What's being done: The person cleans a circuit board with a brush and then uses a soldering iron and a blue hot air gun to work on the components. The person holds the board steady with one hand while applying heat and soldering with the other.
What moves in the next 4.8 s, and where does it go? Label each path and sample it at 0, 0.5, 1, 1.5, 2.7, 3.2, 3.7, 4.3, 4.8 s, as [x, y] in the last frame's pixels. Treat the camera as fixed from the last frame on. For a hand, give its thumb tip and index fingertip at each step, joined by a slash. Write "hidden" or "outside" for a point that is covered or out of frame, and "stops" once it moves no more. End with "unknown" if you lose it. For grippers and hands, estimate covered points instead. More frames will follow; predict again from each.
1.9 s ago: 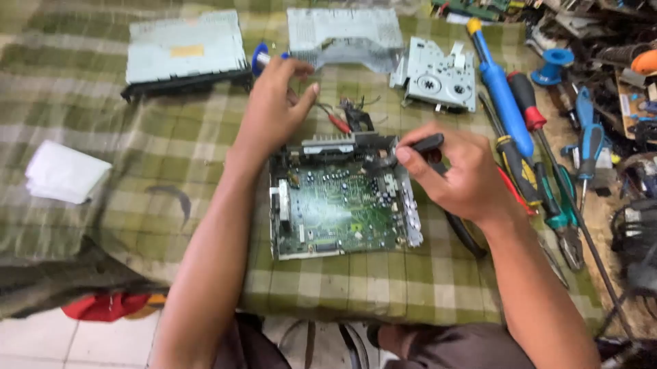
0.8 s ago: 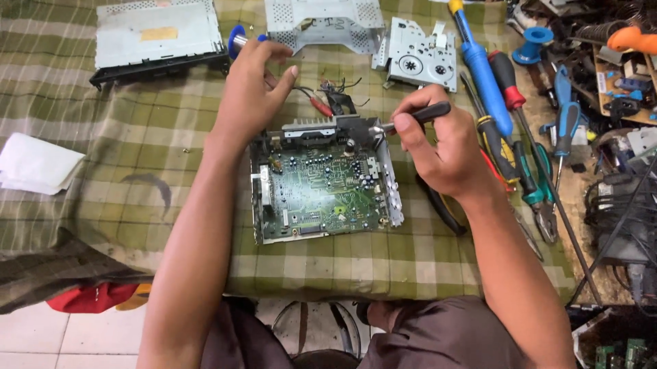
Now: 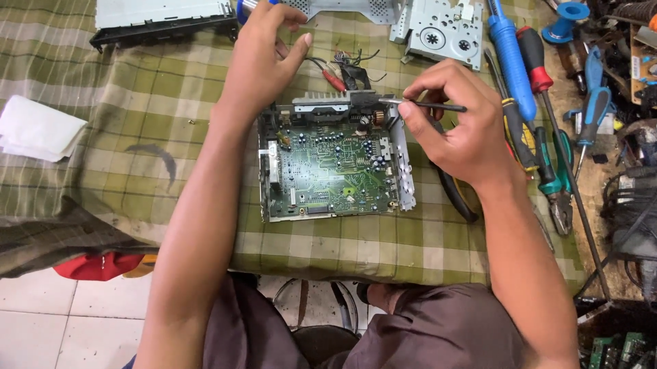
black-handled brush: [411, 104] [392, 156] [381, 160] [393, 165] [377, 147] [347, 172] [327, 206] [339, 182] [359, 157]
right hand: [403, 103]/[410, 101] [377, 155]/[375, 153] [367, 158]/[361, 161] [382, 166]/[371, 170] [370, 143]/[365, 140] [339, 179]/[339, 176] [316, 222]/[313, 216] [330, 186]/[325, 184] [350, 154]/[354, 161]

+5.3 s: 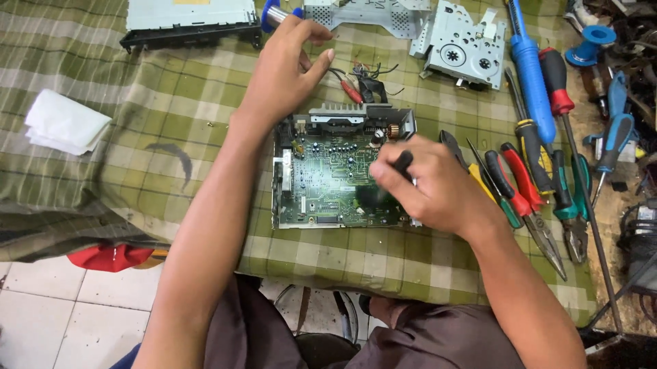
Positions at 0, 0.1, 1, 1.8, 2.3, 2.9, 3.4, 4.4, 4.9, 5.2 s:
black-handled brush: [388, 177] [390, 179] [441, 125] [461, 102] [430, 125] [416, 151] [413, 172] [413, 193] [419, 180] [388, 157]
left hand: [333, 53]/[330, 40] [331, 52]/[328, 39] [334, 58]/[330, 43] [366, 108]/[358, 69] [348, 73]/[337, 46] [214, 307]/[189, 302] [216, 350]/[205, 365] outside [353, 192]/[332, 143] [321, 132]/[291, 95]
right hand: [374, 167]/[391, 192] [377, 169]/[385, 194] [432, 121]/[433, 123] [450, 105]/[458, 103] [422, 124]/[421, 126] [407, 153]/[404, 154] [405, 173]/[406, 175] [404, 188]/[407, 188] [410, 177]/[413, 181] [379, 159]/[375, 157]

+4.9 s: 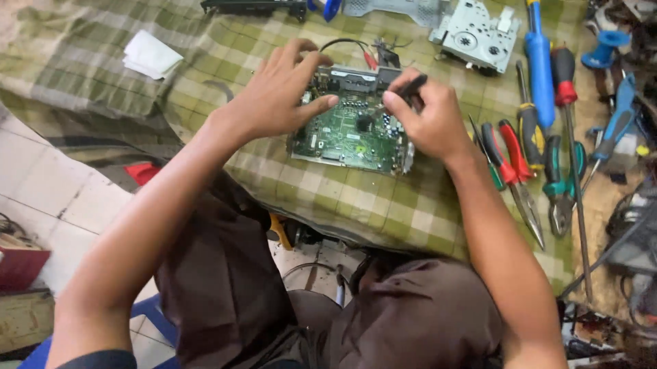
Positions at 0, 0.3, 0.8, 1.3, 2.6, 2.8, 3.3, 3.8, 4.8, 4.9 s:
black-handled brush: [393, 100] [372, 82] [363, 85] [372, 96] [335, 116] [342, 99] [325, 123] [315, 127] [459, 32] [436, 40]
left hand: [339, 99]/[330, 65] [325, 62]/[308, 36] [334, 62]/[320, 39] [339, 74]/[330, 47] [309, 39]/[304, 28] [313, 48]/[311, 38] [301, 72]/[315, 41] [300, 63]/[315, 41] [309, 62]/[324, 50] [312, 62]/[323, 52]
right hand: [385, 96]/[389, 103] [364, 82]/[364, 85] [353, 86]/[355, 89] [363, 93]/[361, 103] [323, 118]/[326, 124] [333, 104]/[333, 100] [316, 131]/[311, 123] [313, 134]/[300, 125] [458, 18]/[454, 36] [436, 30]/[429, 44]

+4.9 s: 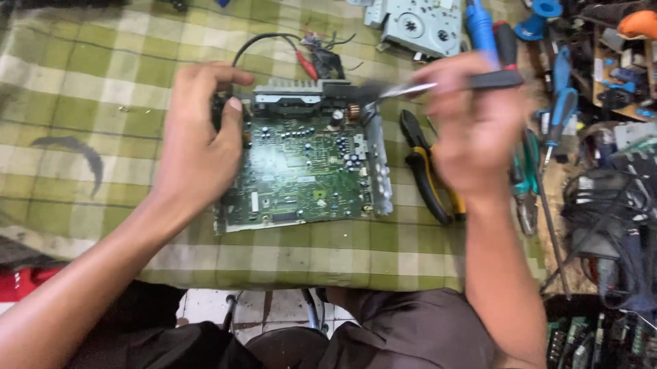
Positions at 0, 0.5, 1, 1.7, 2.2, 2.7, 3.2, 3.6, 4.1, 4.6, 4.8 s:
black-handled brush: [441, 86] [366, 153] [585, 74] [480, 123] [473, 79] [352, 115] [342, 130] [343, 134] [346, 136] [352, 136] [356, 136]
left hand: [233, 106]/[248, 87] [236, 107]/[253, 84] [238, 108]/[252, 86] [237, 108]/[249, 83] [226, 109]/[244, 90] [221, 111]/[238, 83] [222, 112]/[236, 78] [221, 110]/[236, 81] [224, 109]/[239, 79] [222, 106]/[236, 80] [219, 106]/[234, 80]
right hand: [449, 79]/[423, 84] [357, 157]/[343, 163] [595, 61]/[539, 58] [445, 137]/[459, 141] [456, 69]/[453, 68] [345, 133]/[313, 137] [323, 149]/[301, 151] [324, 150]/[302, 155] [334, 141]/[312, 153] [344, 143]/[317, 153] [345, 148]/[319, 149]

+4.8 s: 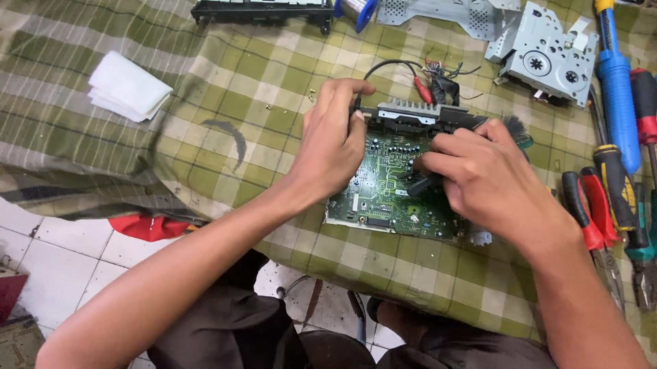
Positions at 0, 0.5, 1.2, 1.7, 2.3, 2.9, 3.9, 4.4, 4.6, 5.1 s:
black-handled brush: [466, 160] [467, 159] [454, 164] [466, 160] [464, 162] [484, 161] [487, 159] [480, 159] [492, 157] [487, 157]
left hand: [354, 115]/[371, 95] [356, 131]/[369, 94] [353, 131]/[372, 95] stops
right hand: [452, 170]/[425, 166] [457, 169]/[426, 166] [450, 164]/[418, 169] [456, 169]/[429, 167] [455, 164]/[424, 167] [464, 179]/[440, 172] [466, 176]/[442, 171] [466, 177]/[437, 168] [473, 175]/[445, 166] [466, 172]/[441, 168]

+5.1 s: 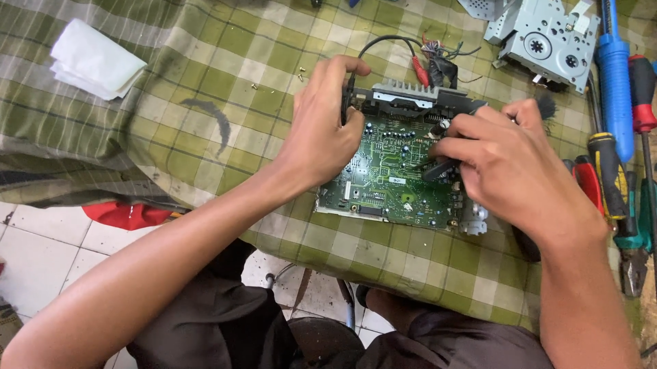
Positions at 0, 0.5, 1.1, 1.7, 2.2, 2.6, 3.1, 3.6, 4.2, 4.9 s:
black-handled brush: [487, 142] [495, 136] [487, 137] [479, 141] [491, 137] [497, 135] [486, 138] [497, 133] [487, 133] [494, 132]
right hand: [465, 159]/[438, 154] [470, 156]/[443, 148] [464, 152]/[440, 152] [458, 151]/[432, 152] [473, 158]/[446, 154] [478, 143]/[450, 150] [467, 152]/[439, 148] [480, 143]/[449, 147] [470, 143]/[443, 149] [481, 144]/[449, 148]

